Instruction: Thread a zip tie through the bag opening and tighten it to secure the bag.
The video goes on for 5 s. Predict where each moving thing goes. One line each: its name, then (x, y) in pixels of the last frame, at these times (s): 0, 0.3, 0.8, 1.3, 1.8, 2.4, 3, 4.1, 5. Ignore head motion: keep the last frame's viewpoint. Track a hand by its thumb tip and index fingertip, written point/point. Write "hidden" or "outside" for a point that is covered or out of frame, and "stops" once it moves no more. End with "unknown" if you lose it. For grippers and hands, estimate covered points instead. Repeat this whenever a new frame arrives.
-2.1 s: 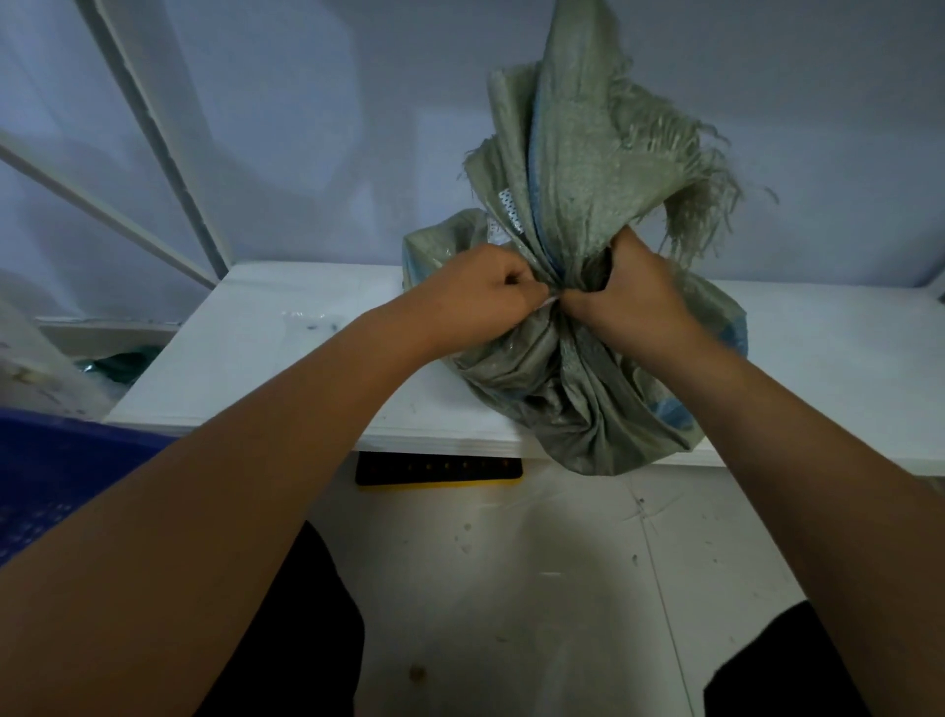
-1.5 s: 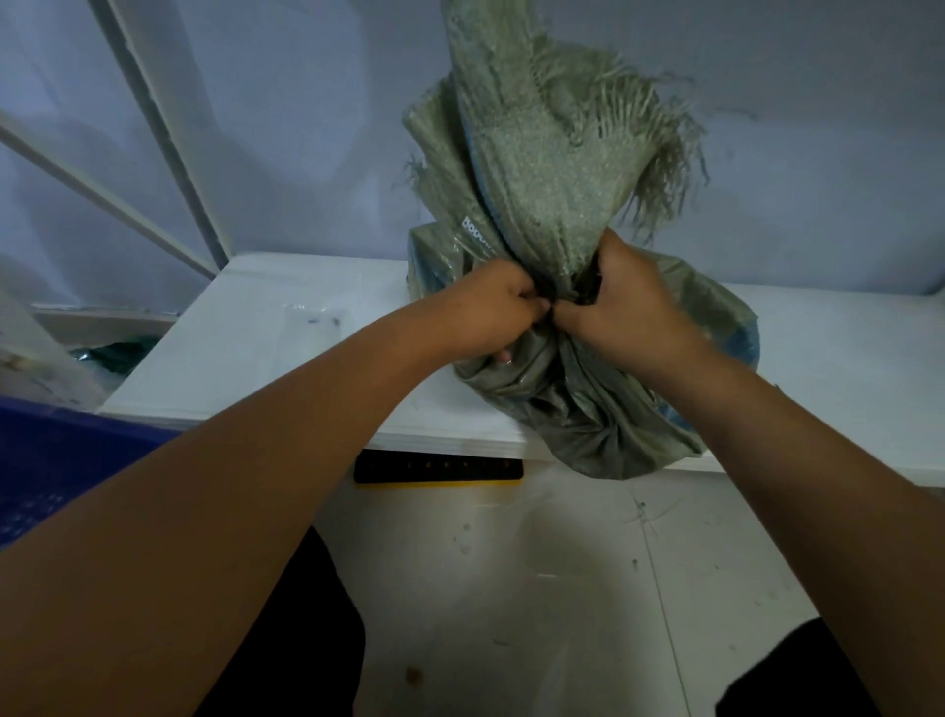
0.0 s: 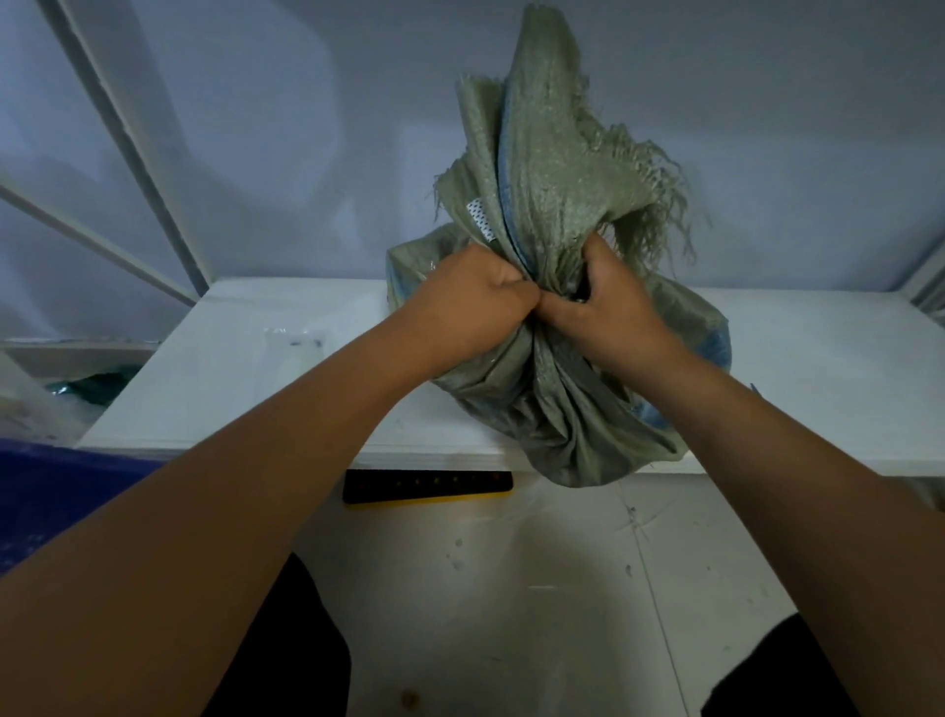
white zip tie: (537, 291) (523, 306) (516, 319) hidden hidden (523, 300) (546, 280) (526, 262) (485, 314)
left hand: (523, 288)/(500, 316) (517, 300)/(510, 331) (509, 328)/(507, 352) (511, 271)/(490, 300) (516, 274)/(489, 304) (511, 300)/(504, 321) (528, 268)/(520, 295) (517, 253)/(552, 272) (501, 215)/(480, 224)
right hand: (528, 288)/(546, 240) (522, 301)/(540, 240) (515, 319)/(526, 240) (520, 274)/(558, 295) (521, 283)/(509, 315) (519, 295)/(526, 287) (548, 272)/(598, 280) (567, 252)/(576, 265) (522, 301)/(506, 280)

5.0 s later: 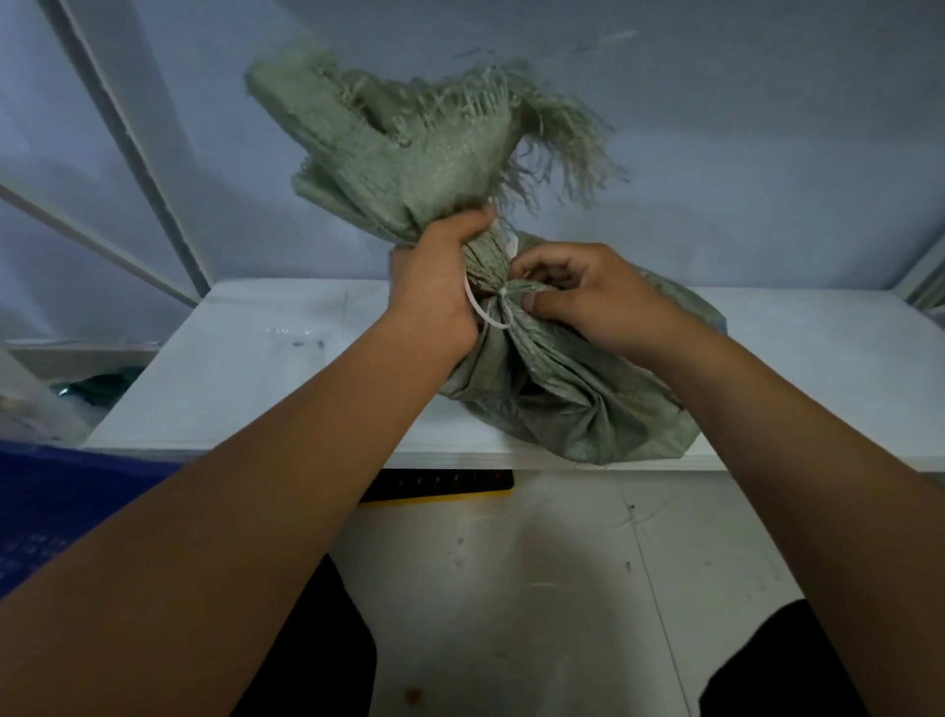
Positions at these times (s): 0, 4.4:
white zip tie: (487, 313) (572, 393)
left hand: (502, 217)/(481, 226) (322, 296)/(322, 301)
right hand: (523, 301)/(508, 280) (549, 339)/(539, 327)

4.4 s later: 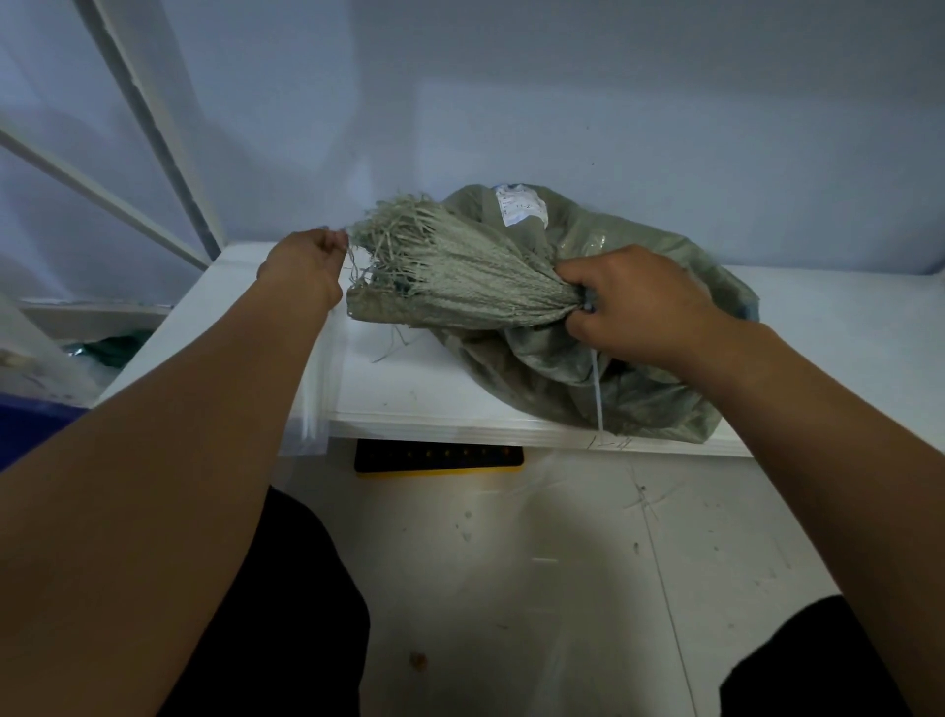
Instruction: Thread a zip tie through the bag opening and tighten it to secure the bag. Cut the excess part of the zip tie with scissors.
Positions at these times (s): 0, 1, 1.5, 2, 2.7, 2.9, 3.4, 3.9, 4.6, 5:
green woven sack: (569, 318) (575, 312) (561, 329) (581, 328) (626, 334) (614, 306) (602, 301) (590, 308) stops
white zip tie: (595, 370) (616, 380) (587, 376) (635, 329) (707, 259) (724, 275) (717, 270) (719, 282) (719, 285) (690, 248)
black-handled scissors: hidden hidden hidden hidden (865, 419) (865, 419) (865, 419) (834, 385) (804, 384) (834, 296)
left hand: (335, 259)/(334, 265) (329, 242)/(328, 263) (536, 265)/(578, 192) (600, 302)/(586, 257) (713, 262)/(674, 272) (704, 282)/(660, 311) (707, 290)/(669, 325) (704, 303)/(665, 331) (708, 308)/(673, 336) (693, 276)/(665, 315)
right hand: (574, 311)/(563, 299) (593, 321)/(587, 314) (570, 310)/(565, 267) (602, 260)/(599, 258) (746, 229)/(799, 229) (842, 190)/(861, 217) (841, 387)/(853, 400) (808, 415)/(819, 408) (769, 411)/(784, 415) (766, 321)/(759, 315)

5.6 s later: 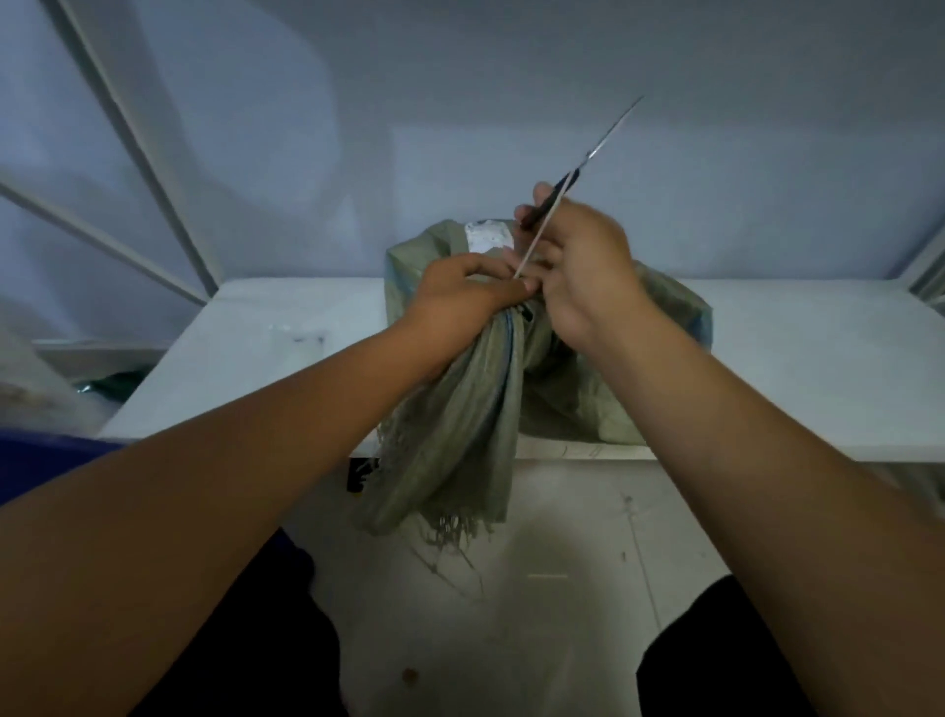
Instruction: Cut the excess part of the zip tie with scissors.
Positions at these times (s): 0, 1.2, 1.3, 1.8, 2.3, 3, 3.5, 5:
green woven sack: (532, 347) (521, 328) (521, 327) (522, 333) (519, 332) (516, 330) (522, 329) (513, 338)
white zip tie: (536, 241) (512, 168) (510, 167) (531, 182) (516, 245) (494, 226) (489, 215) (488, 232)
black-handled scissors: (576, 174) (512, 227) (516, 225) (506, 256) (504, 261) (493, 246) (494, 243) (467, 256)
left hand: (532, 286)/(516, 284) (506, 242)/(509, 251) (504, 238)/(506, 248) (496, 248)/(500, 250) (494, 295)/(501, 238) (474, 276)/(490, 232) (488, 274)/(497, 256) (478, 285)/(490, 281)
right hand: (529, 200)/(523, 203) (535, 285)/(544, 256) (536, 285)/(547, 256) (543, 301)/(545, 270) (542, 310)/(544, 275) (505, 291)/(531, 249) (513, 291)/(538, 251) (484, 309)/(520, 285)

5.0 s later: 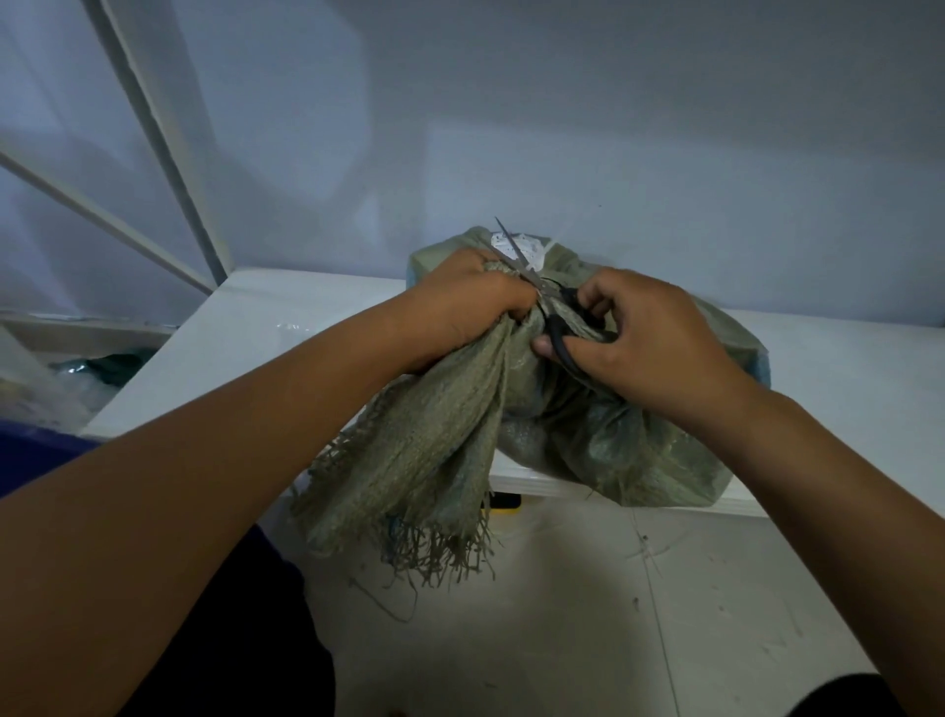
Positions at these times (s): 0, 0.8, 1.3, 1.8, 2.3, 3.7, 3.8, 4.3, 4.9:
white zip tie: (543, 251) (556, 273) (553, 271) (573, 292) (571, 281) (546, 220) (547, 279) (542, 229) (528, 225)
black-handled scissors: (543, 293) (548, 308) (544, 306) (545, 323) (537, 314) (533, 310) (535, 321) (543, 321) (541, 314)
left hand: (525, 310)/(541, 308) (533, 328)/(531, 333) (524, 326)/(524, 323) (540, 340)/(524, 344) (525, 331)/(525, 332) (525, 322)/(528, 324) (524, 330)/(528, 331) (522, 331)/(528, 338) (522, 322)/(534, 323)
right hand: (532, 342)/(573, 314) (530, 365)/(561, 308) (530, 364)/(567, 318) (523, 381)/(550, 315) (525, 375)/(560, 321) (525, 364)/(569, 330) (517, 377)/(562, 333) (526, 379)/(581, 341) (527, 368)/(590, 335)

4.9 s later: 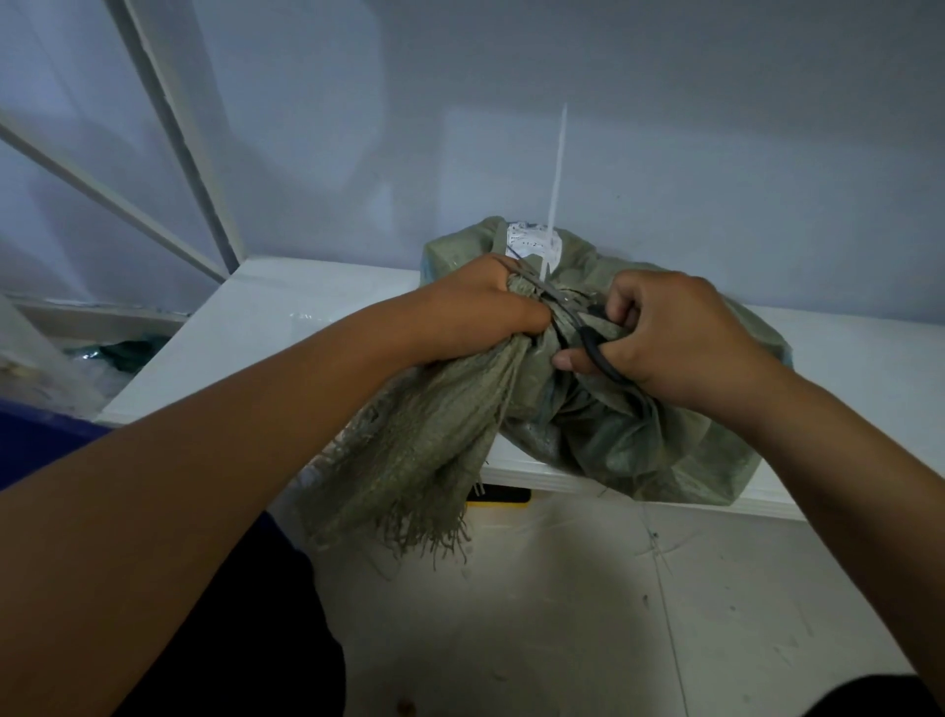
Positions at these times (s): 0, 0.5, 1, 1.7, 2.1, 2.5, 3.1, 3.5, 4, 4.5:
green woven sack: (579, 380) (577, 382) (580, 381) (578, 381) (577, 384) (580, 381) (587, 374) (619, 367) (625, 357) (620, 342)
black-handled scissors: (564, 308) (556, 310) (563, 308) (549, 322) (534, 317) (540, 317) (563, 249) (632, 229) (774, 271) (819, 386)
left hand: (543, 315)/(554, 316) (546, 319)/(544, 322) (566, 335)/(561, 307) (583, 379)/(568, 311) (539, 375)/(556, 313) (563, 364)/(556, 322) (602, 264)/(595, 258) (666, 246)/(632, 244) (748, 298)/(694, 252) (773, 407)/(754, 313)
right hand: (548, 363)/(614, 329) (538, 361)/(599, 341) (541, 360)/(603, 343) (565, 361)/(587, 326) (542, 370)/(560, 316) (558, 350)/(559, 308) (585, 301)/(597, 287) (638, 278)/(651, 270) (758, 286)/(762, 313) (801, 383)/(822, 413)

